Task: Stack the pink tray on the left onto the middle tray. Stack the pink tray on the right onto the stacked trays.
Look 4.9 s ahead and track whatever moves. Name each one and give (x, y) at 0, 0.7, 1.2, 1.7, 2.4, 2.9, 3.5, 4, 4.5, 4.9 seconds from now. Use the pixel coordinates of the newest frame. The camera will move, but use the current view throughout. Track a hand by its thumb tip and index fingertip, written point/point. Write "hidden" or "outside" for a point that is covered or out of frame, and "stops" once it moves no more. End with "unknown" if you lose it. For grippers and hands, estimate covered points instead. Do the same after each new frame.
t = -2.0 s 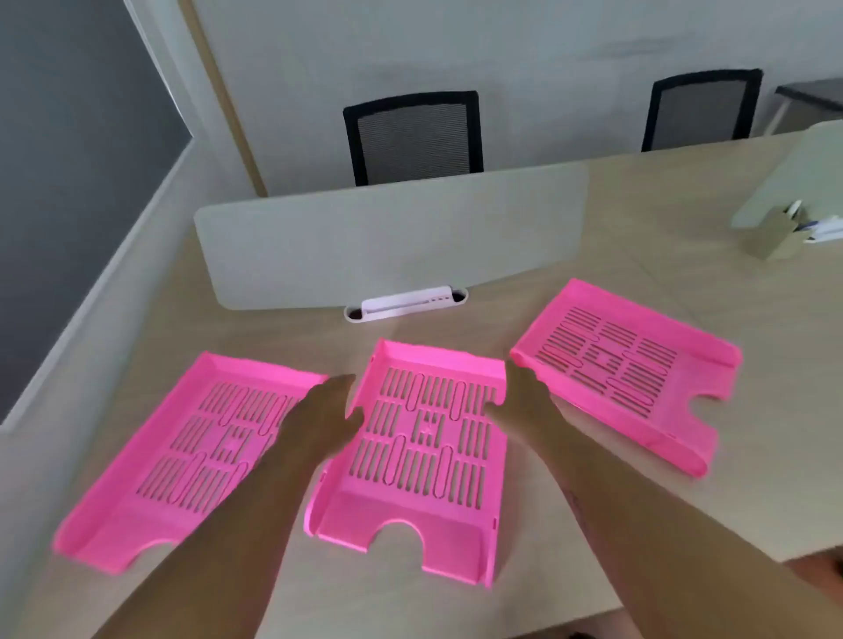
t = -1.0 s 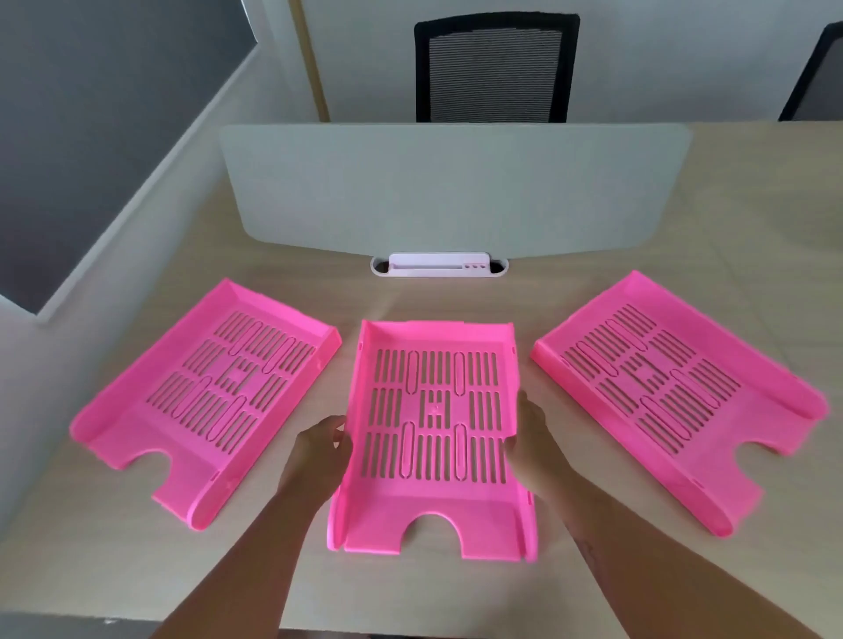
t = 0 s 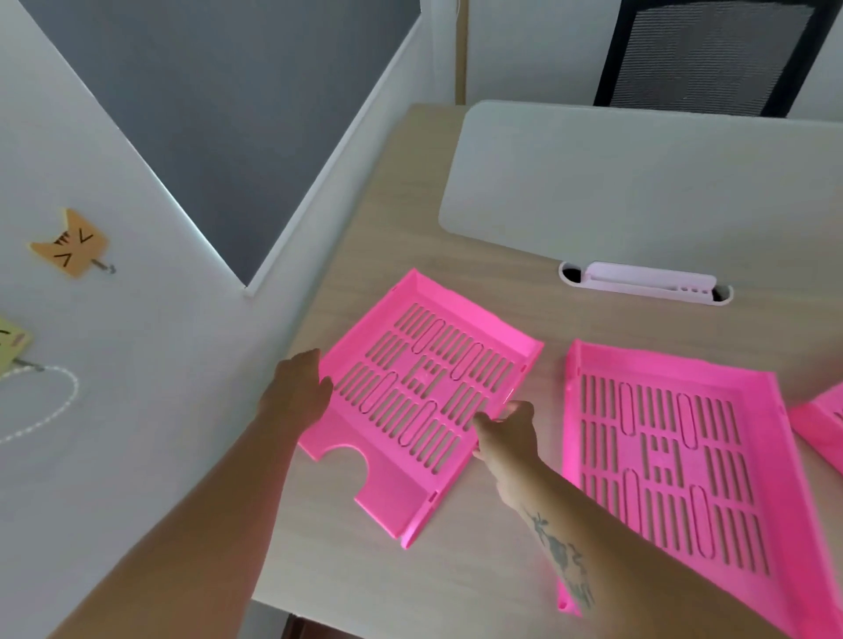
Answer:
pink slotted letter tray: (415, 393) (462, 369) (697, 470) (686, 484) (686, 475) (678, 472) (644, 458) stops
pink slotted letter tray: (823, 424) (823, 424) (823, 424) (823, 424) (823, 424) (823, 424) (823, 424) (813, 448) outside outside
left hand: (324, 377)/(312, 354) (355, 351)/(356, 358) (586, 463)/(587, 471) (603, 504)/(585, 495) (600, 498)/(611, 510) (602, 509)/(609, 510) outside outside outside outside
right hand: (482, 421)/(498, 415) (561, 385)/(559, 368) outside/(825, 456) (837, 534)/(841, 480) outside/(842, 561) outside/(826, 590) outside outside outside outside

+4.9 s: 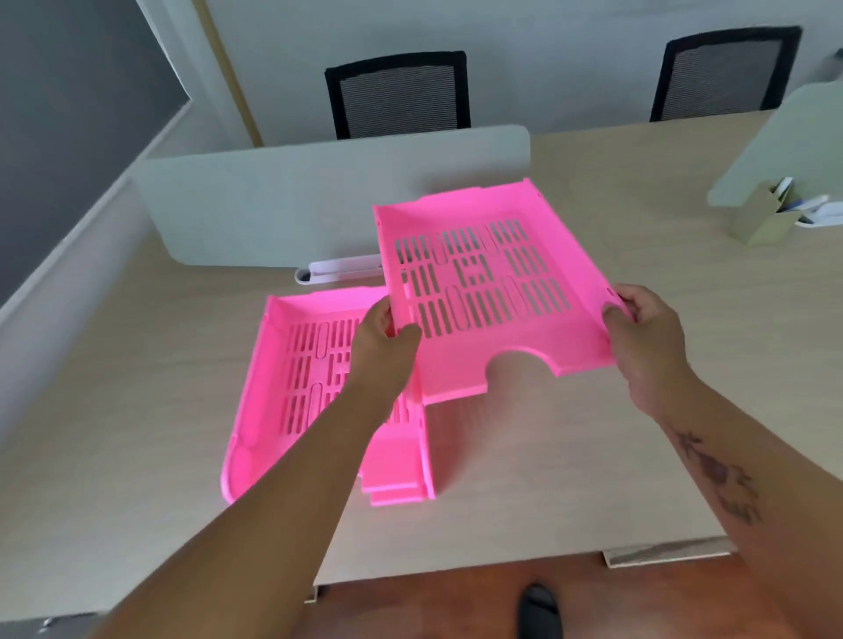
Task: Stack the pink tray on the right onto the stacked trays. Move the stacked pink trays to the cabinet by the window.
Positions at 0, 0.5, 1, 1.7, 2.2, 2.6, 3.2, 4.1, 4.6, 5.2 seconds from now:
pink slotted letter tray: (395, 493) (395, 493) (395, 493) (395, 493) (372, 465) (369, 445) (372, 451) outside hidden hidden
pink slotted letter tray: (316, 382) (316, 382) (316, 382) (316, 382) (347, 450) (343, 423) (343, 429) outside hidden hidden
pink slotted letter tray: (479, 287) (333, 346) (330, 363) (326, 361) (329, 357) (321, 335) (315, 338) hidden hidden hidden
left hand: (407, 334)/(415, 302) (231, 397)/(253, 367) (225, 456)/(244, 427) (241, 463)/(245, 444) (230, 455)/(262, 447) (206, 410)/(245, 423) (209, 428)/(253, 423) unknown
right hand: (614, 307)/(603, 288) (444, 388)/(438, 364) (421, 427)/(424, 401) (395, 434)/(416, 416) (396, 438)/(419, 428) (408, 391)/(413, 412) (405, 392)/(406, 389) outside unknown

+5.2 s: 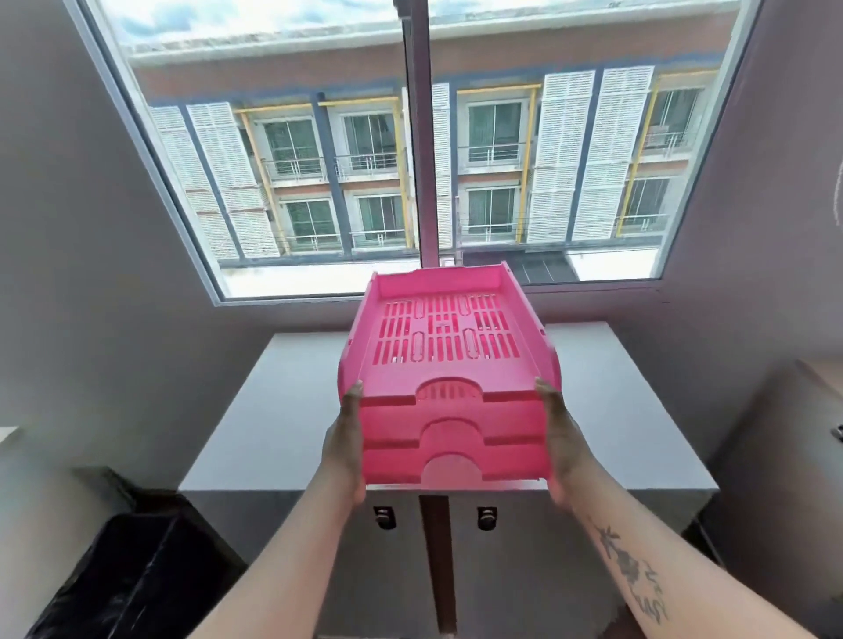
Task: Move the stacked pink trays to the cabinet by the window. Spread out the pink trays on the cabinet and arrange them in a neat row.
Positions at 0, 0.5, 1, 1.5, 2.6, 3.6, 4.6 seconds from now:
pink slotted letter tray: (450, 458) (456, 453) (448, 452) (448, 452) (448, 452) (448, 452) (435, 398)
pink slotted letter tray: (450, 416) (442, 406) (434, 380) (434, 380) (434, 380) (501, 324) (604, 392)
pink slotted letter tray: (445, 333) (438, 330) (443, 329) (339, 294) (284, 404) stops
left hand: (361, 374)/(388, 387) (371, 377)/(389, 384) (383, 307)/(376, 322) (251, 303)/(263, 298) (242, 306)/(237, 304) (431, 332)/(427, 345) (486, 430)/(473, 409)
right hand: (539, 375)/(507, 379) (515, 375)/(501, 388) (519, 295)/(534, 296) (416, 297)/(407, 304) (354, 305)/(364, 301) (591, 332)/(581, 331) (587, 425)/(588, 394)

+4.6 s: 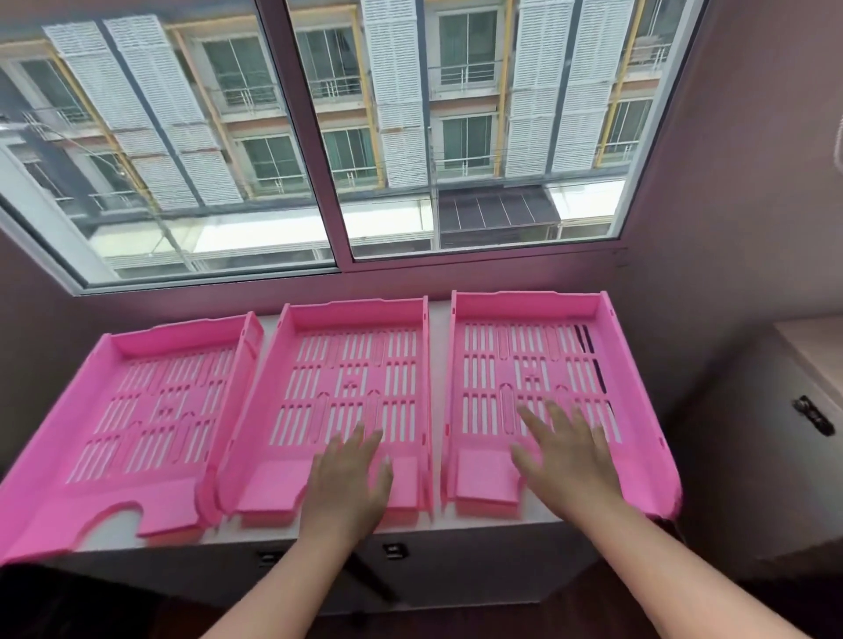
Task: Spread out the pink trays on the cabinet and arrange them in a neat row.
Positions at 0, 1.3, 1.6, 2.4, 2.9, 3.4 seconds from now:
pink slotted letter tray: (345, 402) (351, 372) stops
pink slotted letter tray: (537, 395) (512, 355) stops
pink slotted letter tray: (151, 428) (151, 428) (137, 425) (184, 394) (193, 381) (173, 383)
left hand: (389, 456)/(380, 424) (373, 396)/(361, 364) (229, 394)/(216, 374) (221, 420)/(214, 386) (235, 396)/(228, 370) (265, 420)/(238, 386)
right hand: (512, 443)/(519, 398) (451, 367)/(458, 329) (355, 374)/(365, 334) (307, 422)/(333, 385) (295, 418)/(328, 384) (414, 404)/(431, 358)

